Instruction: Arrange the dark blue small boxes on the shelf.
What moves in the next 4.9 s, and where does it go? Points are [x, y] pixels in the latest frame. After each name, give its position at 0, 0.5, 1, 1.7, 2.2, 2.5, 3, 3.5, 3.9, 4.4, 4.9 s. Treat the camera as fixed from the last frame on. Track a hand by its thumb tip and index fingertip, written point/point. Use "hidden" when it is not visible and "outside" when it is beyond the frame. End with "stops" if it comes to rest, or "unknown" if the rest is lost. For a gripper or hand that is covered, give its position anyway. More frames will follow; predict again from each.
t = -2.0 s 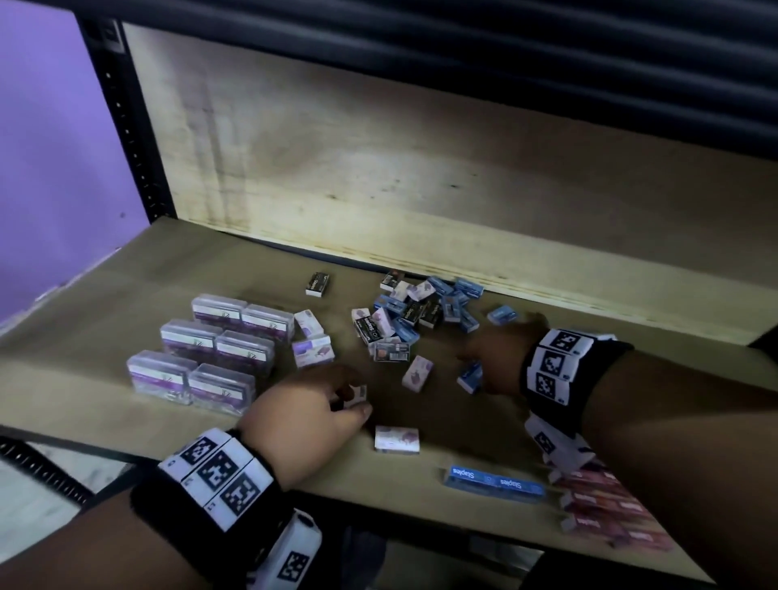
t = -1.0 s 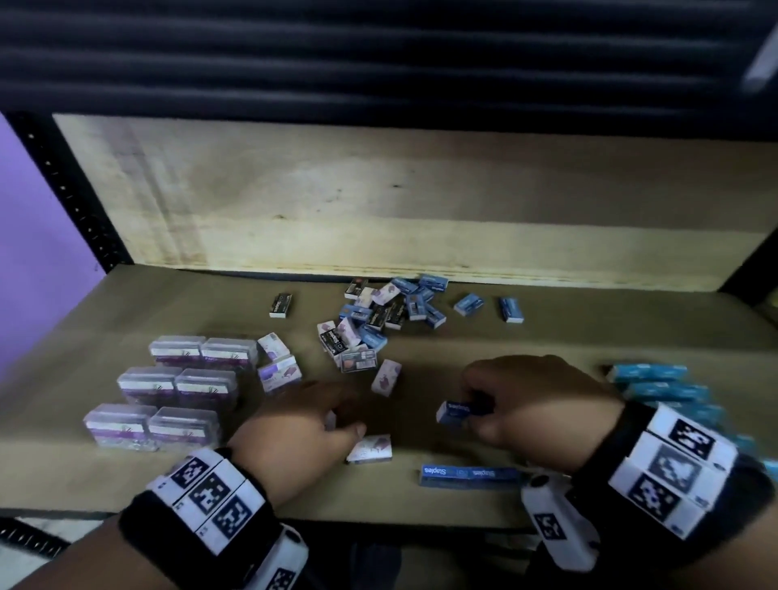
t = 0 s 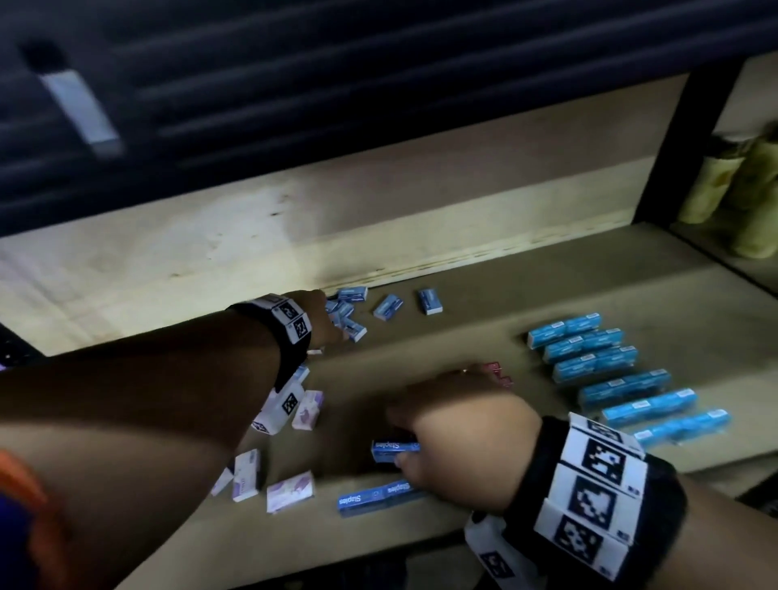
dark blue staple box: [395, 451] [403, 445] [401, 441] [390, 442] [392, 433] [393, 427] [387, 437] [390, 455] [390, 457] [403, 454] [403, 454]
dark blue staple box: hidden hidden [332, 377] [312, 416] [305, 440] [310, 443] [336, 451] [357, 461] [361, 462] [357, 467] [357, 467]
left hand: [348, 333]/[321, 310] [344, 332]/[335, 308] [321, 398]/[335, 356] [312, 408]/[312, 407] [301, 442]/[316, 410] [308, 442]/[322, 413] [327, 456]/[341, 436] [337, 471]/[346, 449] [353, 468]/[350, 444] [342, 455]/[345, 430] [283, 447]/[292, 425]
right hand: [397, 459]/[403, 427] [406, 452]/[410, 419] [400, 451]/[412, 417] [385, 452]/[399, 418] [390, 439]/[378, 399] [395, 433]/[385, 393] [396, 434]/[384, 418] [406, 438]/[392, 420] [405, 432]/[400, 421] [386, 404]/[396, 397] [446, 300]/[430, 275]

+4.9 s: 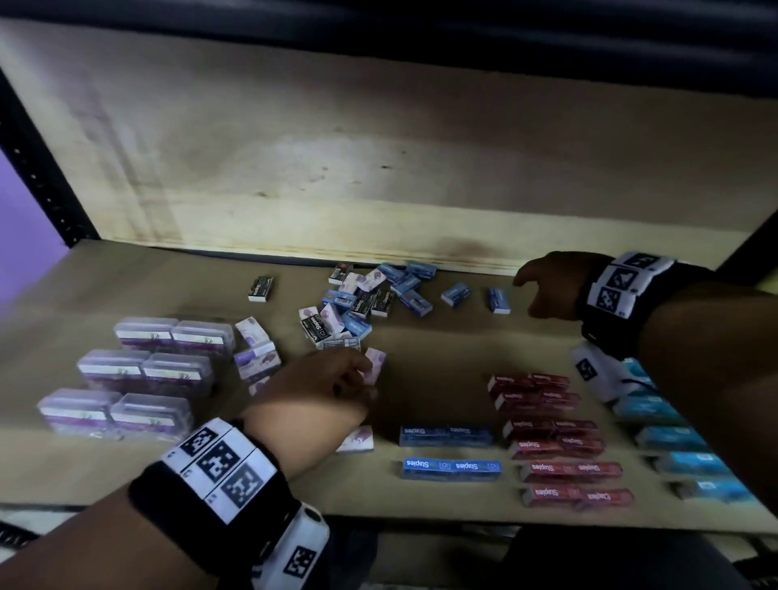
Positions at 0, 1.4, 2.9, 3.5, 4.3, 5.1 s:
dark blue staple box: [498, 300] [490, 307] [488, 400] [493, 395] [497, 392] [479, 392]
dark blue staple box: [356, 324] [356, 324] hidden hidden [419, 383] [424, 396]
left hand: [374, 395]/[374, 377] [357, 398]/[360, 386] [376, 335]/[355, 301] [403, 307]/[392, 317] [403, 380]/[407, 378] [411, 389]/[414, 384]
right hand: [531, 305]/[516, 276] [493, 308]/[494, 302] [506, 406]/[489, 374] [512, 400]/[499, 373] [513, 396]/[503, 380] [495, 392]/[486, 378]

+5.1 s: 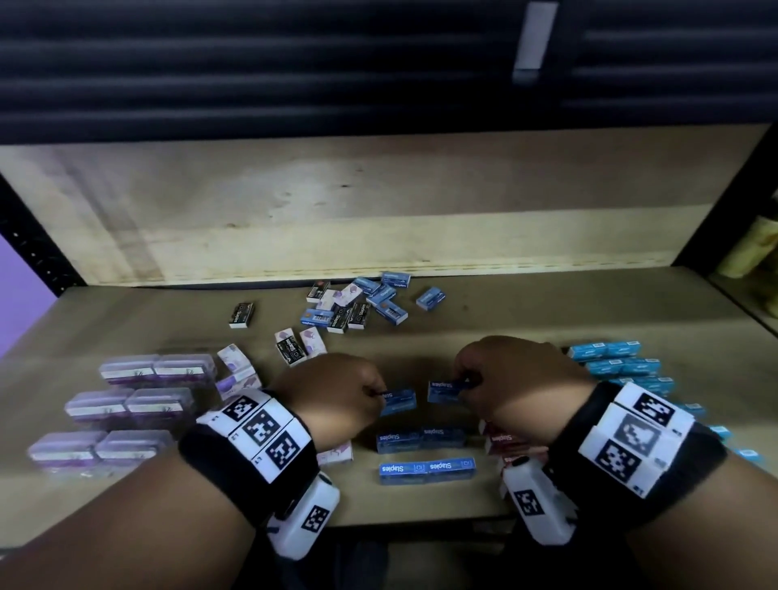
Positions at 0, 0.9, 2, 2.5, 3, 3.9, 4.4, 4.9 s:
dark blue staple box: [446, 392] [432, 412] stops
dark blue staple box: [396, 401] [394, 415] stops
dark blue staple box: [430, 298] [430, 298] [430, 298] [430, 298] [431, 307] [436, 318] [453, 379] [462, 395]
left hand: [381, 397]/[386, 392] [370, 416]/[365, 413] [337, 390]/[343, 376] [321, 392]/[330, 376] [321, 393]/[327, 381] [327, 410]/[334, 395] [349, 411]/[352, 399] [375, 359]/[373, 350]
right hand: [458, 390]/[451, 378] [456, 390]/[450, 395] [453, 304]/[443, 284] [432, 305]/[426, 289] [435, 299]/[445, 302] [431, 311]/[411, 302] [464, 379]/[462, 361] [475, 397]/[475, 375]

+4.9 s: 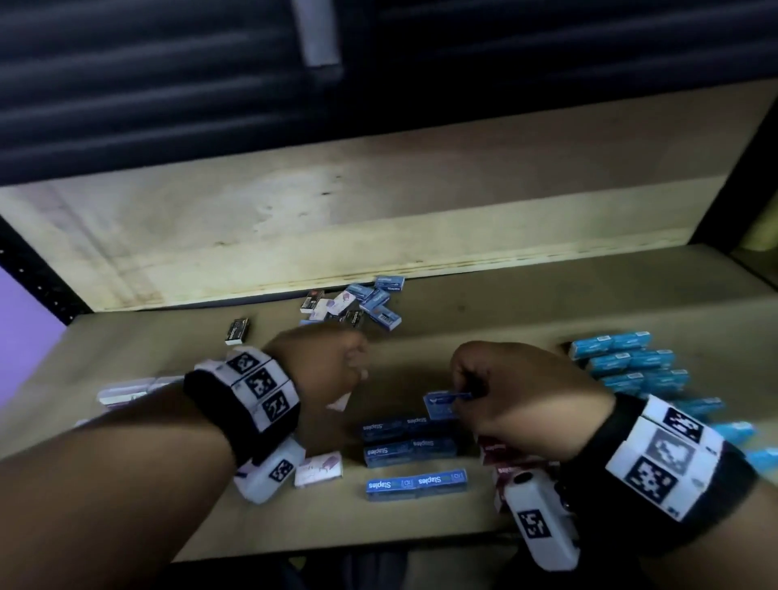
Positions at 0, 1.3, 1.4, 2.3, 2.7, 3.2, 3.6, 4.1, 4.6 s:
dark blue staple box: [446, 405] [469, 398] [469, 397] [449, 389] [436, 378] [432, 387] [429, 393] [425, 401] [425, 401]
dark blue staple box: [385, 317] [396, 327] [400, 329] [378, 386] [382, 395] [385, 403] stops
left hand: [363, 369]/[362, 360] [387, 325]/[378, 321] [392, 330]/[371, 336] [360, 384]/[368, 379] [365, 390]/[372, 390] unknown
right hand: [459, 408]/[459, 384] [488, 402]/[488, 376] [487, 400]/[489, 376] [457, 390]/[455, 379] [446, 377]/[443, 369] unknown

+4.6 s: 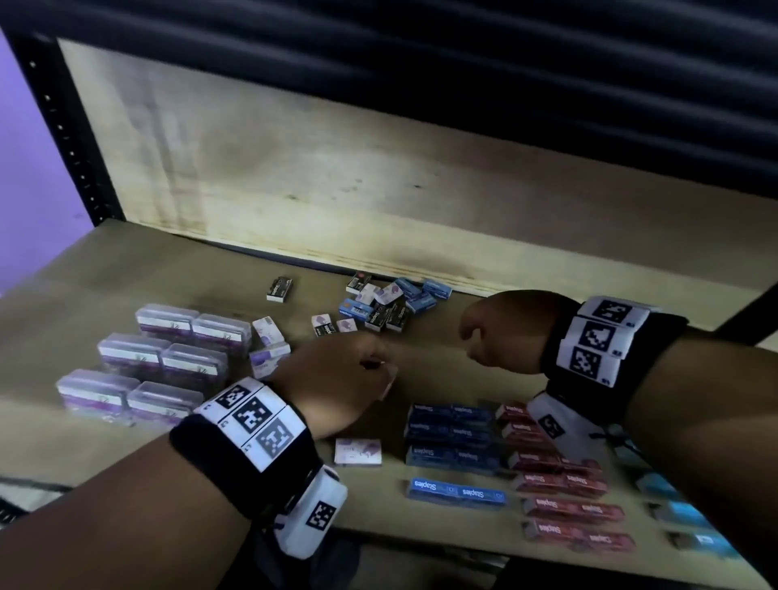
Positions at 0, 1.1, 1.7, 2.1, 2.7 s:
dark blue staple box: [421, 302] [423, 303] [431, 322] [426, 329] [428, 354]
left hand: [390, 365]/[396, 357] [343, 349]/[346, 334] [339, 346]/[342, 336] [326, 339]/[341, 330] [347, 356]/[356, 360]
right hand: [471, 345]/[469, 340] [423, 315]/[418, 295] [430, 322]/[424, 306] [430, 336]/[420, 320] [427, 378]/[415, 337]

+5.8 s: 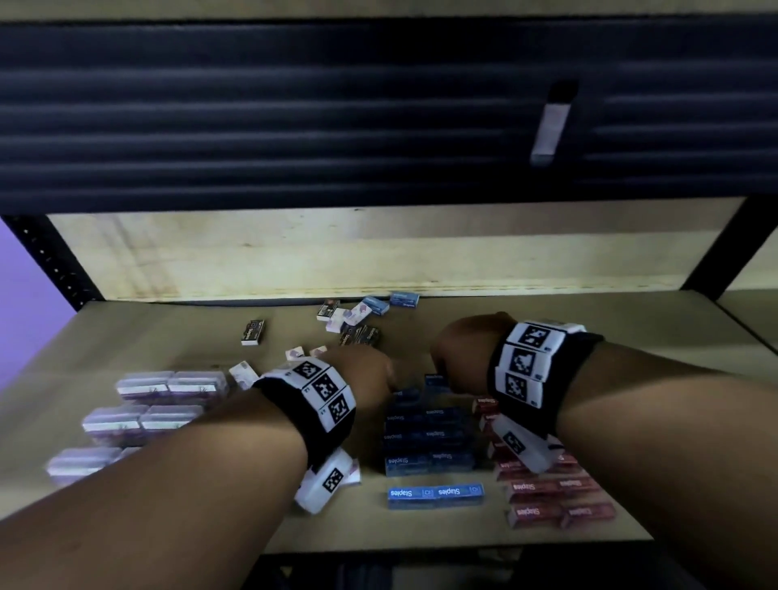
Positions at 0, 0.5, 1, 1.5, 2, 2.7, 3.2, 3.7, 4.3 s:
dark blue staple box: [436, 383] [439, 392] [442, 401] stops
dark blue staple box: [405, 299] [405, 299] [405, 299] [405, 299] [405, 299] [405, 300] [407, 305] [397, 304] [408, 366]

